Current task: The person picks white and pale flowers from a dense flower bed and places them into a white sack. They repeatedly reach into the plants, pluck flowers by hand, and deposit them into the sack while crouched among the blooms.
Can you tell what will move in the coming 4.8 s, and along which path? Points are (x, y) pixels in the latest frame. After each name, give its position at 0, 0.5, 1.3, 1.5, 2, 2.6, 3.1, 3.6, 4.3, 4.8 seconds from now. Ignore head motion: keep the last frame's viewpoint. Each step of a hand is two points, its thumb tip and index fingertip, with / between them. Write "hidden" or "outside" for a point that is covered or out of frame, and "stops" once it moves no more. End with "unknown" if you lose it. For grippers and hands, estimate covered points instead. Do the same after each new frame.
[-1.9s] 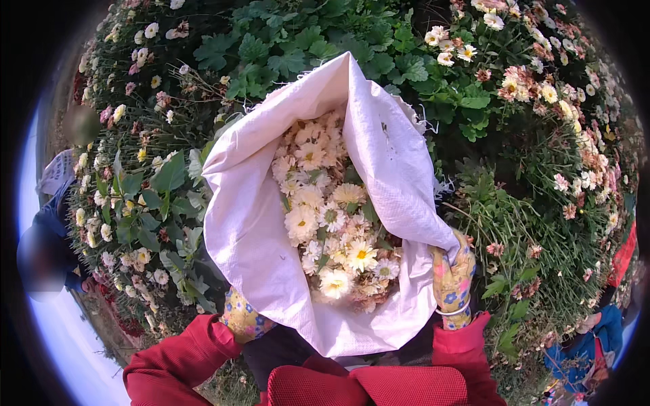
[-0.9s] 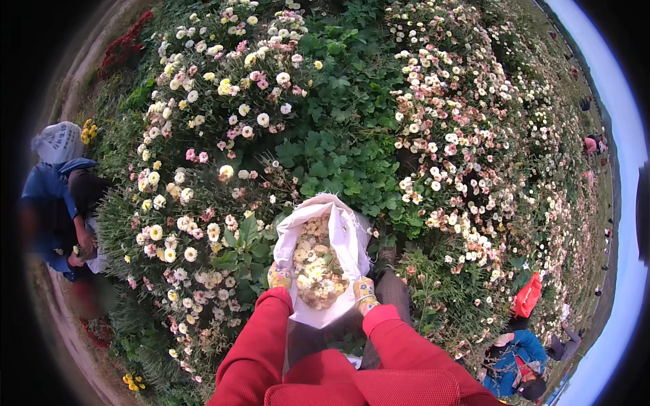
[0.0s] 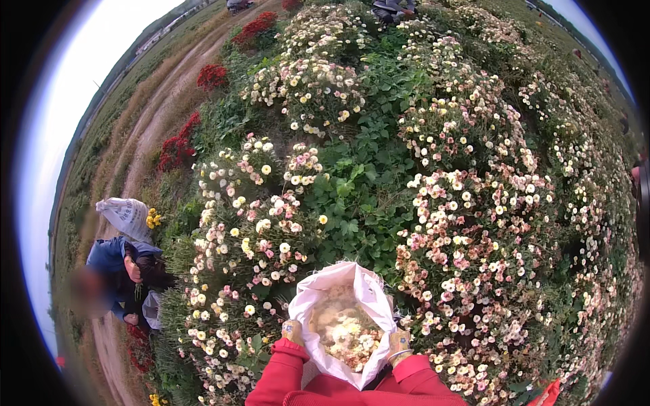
white woven sack: (342, 323) (370, 244) stops
white and red plastic bucket: outside outside outside outside outside outside outside (316, 367) (354, 357) (356, 346)
left hand: (301, 331)/(300, 328) (338, 226)/(340, 224) (348, 267)/(347, 263) (343, 268)/(343, 264) (304, 335)/(320, 319) (315, 347)/(334, 332) (321, 340)/(339, 326) (319, 334)/(341, 326) (360, 363)/(367, 354) (364, 361)/(369, 356)
right hand: (390, 347)/(391, 343) (392, 285)/(395, 285) (397, 278)/(402, 280) (378, 326)/(381, 324) outside outside outside (315, 403)/outside (378, 397)/(382, 399) (386, 383)/(388, 384)

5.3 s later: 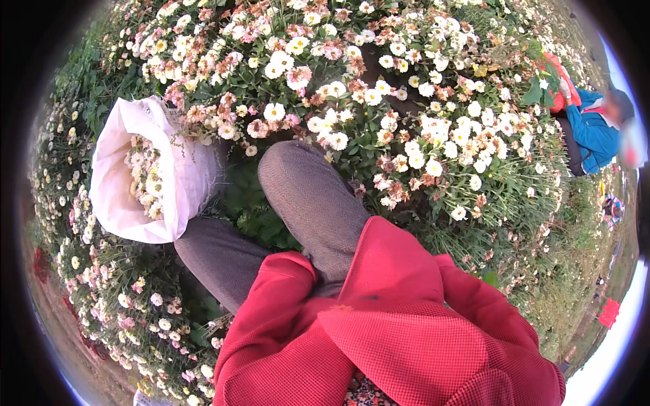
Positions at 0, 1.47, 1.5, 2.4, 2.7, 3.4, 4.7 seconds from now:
handful of pale flowers with leaves: hidden hidden hidden (153, 175) (136, 197) hidden hidden
handful of pale flowers: hidden hidden hidden hidden hidden (240, 118) (182, 165)
left hand: (328, 248)/(323, 236) (313, 181)/(307, 174) (314, 185)/(308, 177) (152, 187)/(146, 167) (135, 199)/(113, 185) (246, 124)/(236, 118) (184, 167)/(177, 160)
right hand: (400, 248)/(400, 246) (324, 191)/(330, 176) (322, 191)/(330, 181) (159, 188)/(149, 171) (143, 205)/(126, 183) (243, 120)/(240, 112) (170, 169)/(172, 162)

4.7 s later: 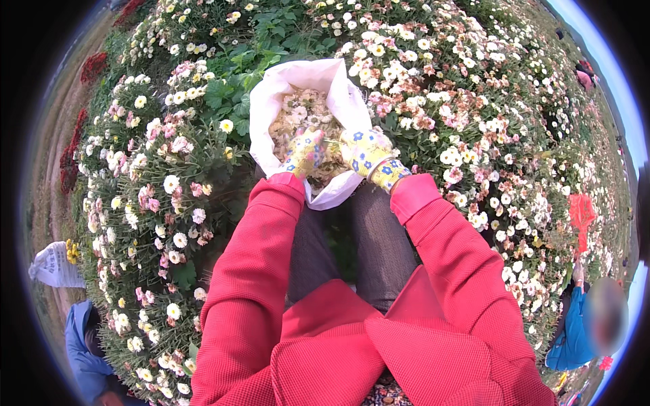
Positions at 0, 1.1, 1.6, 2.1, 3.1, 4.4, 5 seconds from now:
handful of pale flowers: hidden (455, 152) (429, 192) (359, 127) hidden hidden hidden
left hand: (319, 148)/(318, 137) (452, 161)/(442, 149) (427, 190)/(427, 188) (342, 133)/(360, 107) (409, 194)/(407, 191) (381, 175)/(384, 154) (369, 166)/(377, 148)
right hand: (343, 146)/(345, 143) (440, 172)/(460, 161) (430, 194)/(431, 190) (361, 144)/(367, 118) (416, 205)/(417, 193) (387, 171)/(386, 169) (390, 210)/(395, 193)

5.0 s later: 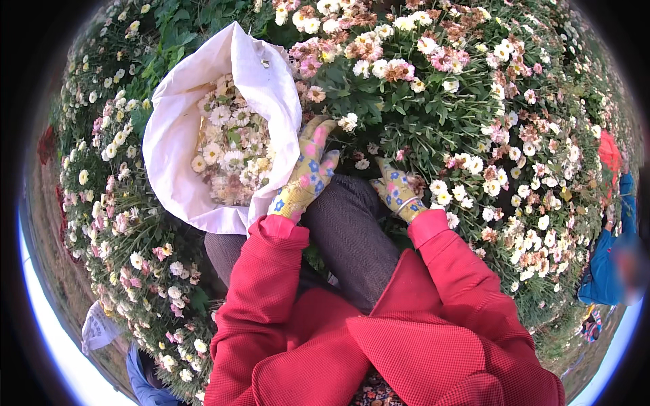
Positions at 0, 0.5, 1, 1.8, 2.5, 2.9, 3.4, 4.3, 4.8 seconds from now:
handful of pale flowers: hidden hidden hidden hidden hidden (416, 149) (409, 158) (381, 146) (388, 176)
left hand: (326, 151)/(331, 122) (334, 154)/(337, 130) (342, 154)/(347, 131) (367, 181)/(363, 154) (373, 183)/(375, 163) (411, 158)/(407, 119) (412, 161)/(404, 130) (370, 133)/(370, 132) (387, 181)/(385, 176)
right hand: (377, 181)/(379, 158) (392, 179)/(394, 171) (391, 149)/(395, 136) (317, 110)/(315, 77) (373, 110)/(372, 111) (394, 192)/(399, 188) (404, 122)/(391, 109) (400, 129)/(402, 118) (398, 189)/(399, 183)

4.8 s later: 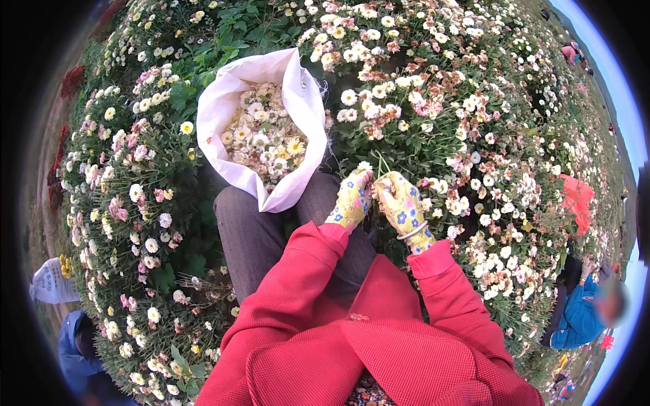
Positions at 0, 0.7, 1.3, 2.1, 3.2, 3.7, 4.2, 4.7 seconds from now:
handful of pale flowers: (374, 179) (275, 133) hidden hidden hidden hidden hidden hidden
handful of pale flowers: hidden hidden hidden hidden hidden (382, 118) (407, 159) (382, 101)
left hand: (372, 184)/(372, 180) (258, 124)/(254, 123) (254, 127)/(249, 124) (275, 132)/(264, 117) (385, 182)/(387, 154) (374, 152)/(376, 127) (376, 152)/(390, 124) (383, 147)/(381, 123)
right hand: (380, 188)/(381, 185) (289, 136)/(285, 117) (297, 154)/(299, 149) (287, 150)/(287, 131) (394, 181)/(394, 172) (379, 127)/(376, 118) (394, 154)/(401, 157) (388, 99)/(388, 98)

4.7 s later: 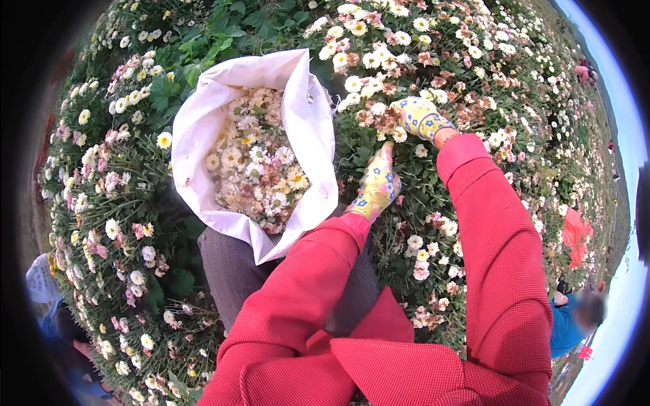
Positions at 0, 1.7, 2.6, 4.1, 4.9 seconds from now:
handful of pale flowers: (394, 118) (413, 195) (410, 169) hidden hidden
left hand: (390, 174)/(392, 146) (406, 208)/(426, 187) (395, 205)/(395, 209) (400, 190)/(395, 173) (384, 228)/(389, 213)
right hand: (402, 117)/(401, 114) (404, 207)/(401, 199) (397, 182)/(398, 171) (344, 134)/(326, 111) (389, 199)/(393, 183)

